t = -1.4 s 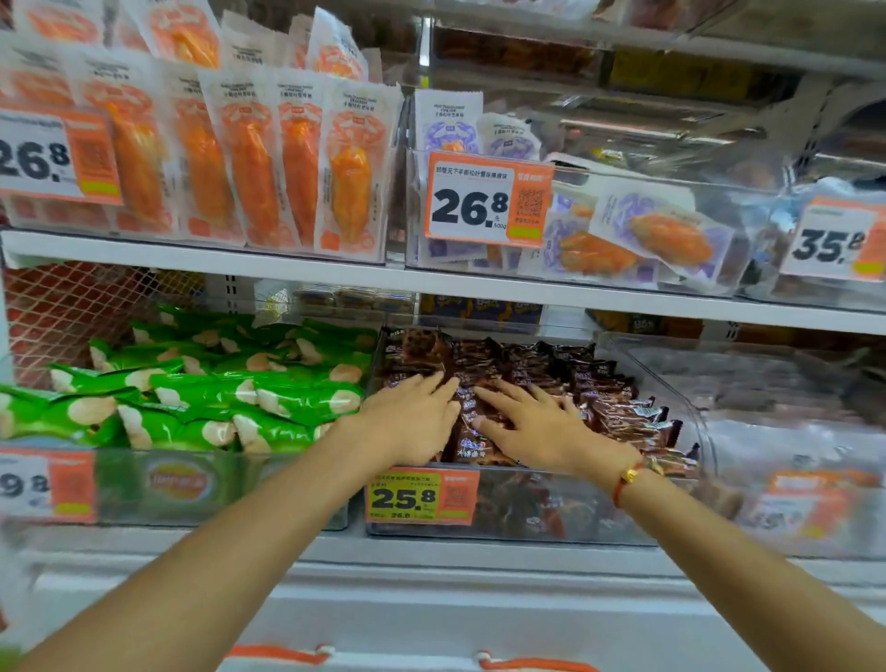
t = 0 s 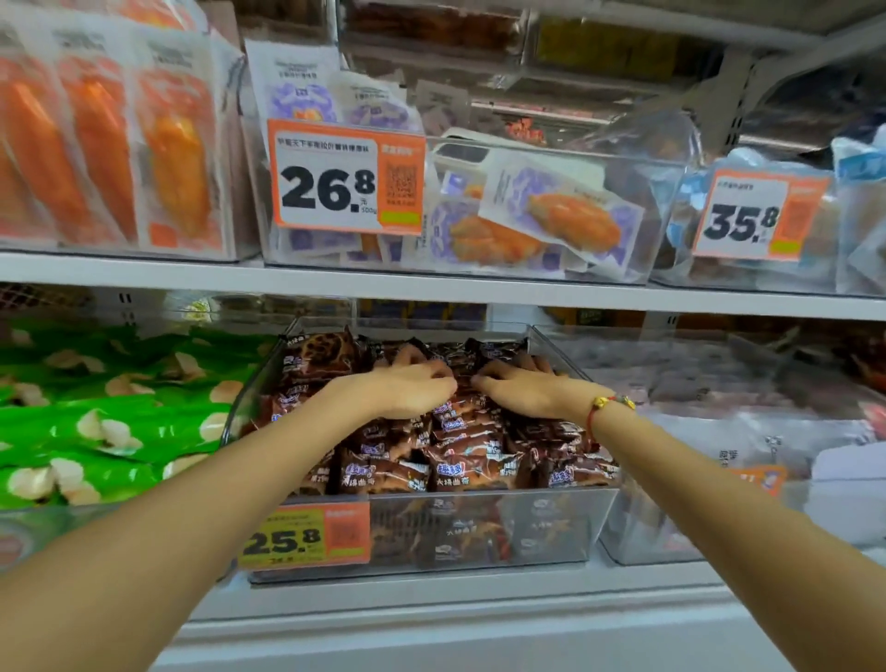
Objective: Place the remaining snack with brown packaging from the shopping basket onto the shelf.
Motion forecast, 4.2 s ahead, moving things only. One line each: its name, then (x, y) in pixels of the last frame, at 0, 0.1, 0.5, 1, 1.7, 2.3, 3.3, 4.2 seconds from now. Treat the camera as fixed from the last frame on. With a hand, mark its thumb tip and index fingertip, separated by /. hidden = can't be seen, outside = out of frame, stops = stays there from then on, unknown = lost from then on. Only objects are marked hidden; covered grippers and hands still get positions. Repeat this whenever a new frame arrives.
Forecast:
left hand: (446, 385)/(450, 376) (455, 378)/(449, 352) (447, 385)/(443, 368) (402, 426)/(394, 417) (306, 360)/(302, 333) (261, 444)/(276, 422) outside/(1, 411) (62, 378)/(66, 359)
right hand: (471, 379)/(477, 363) (475, 368)/(479, 340) (473, 383)/(473, 370) (496, 416)/(499, 396) (324, 364)/(342, 338) (289, 439)/(288, 408) (73, 456)/(121, 419) (90, 389)/(166, 357)

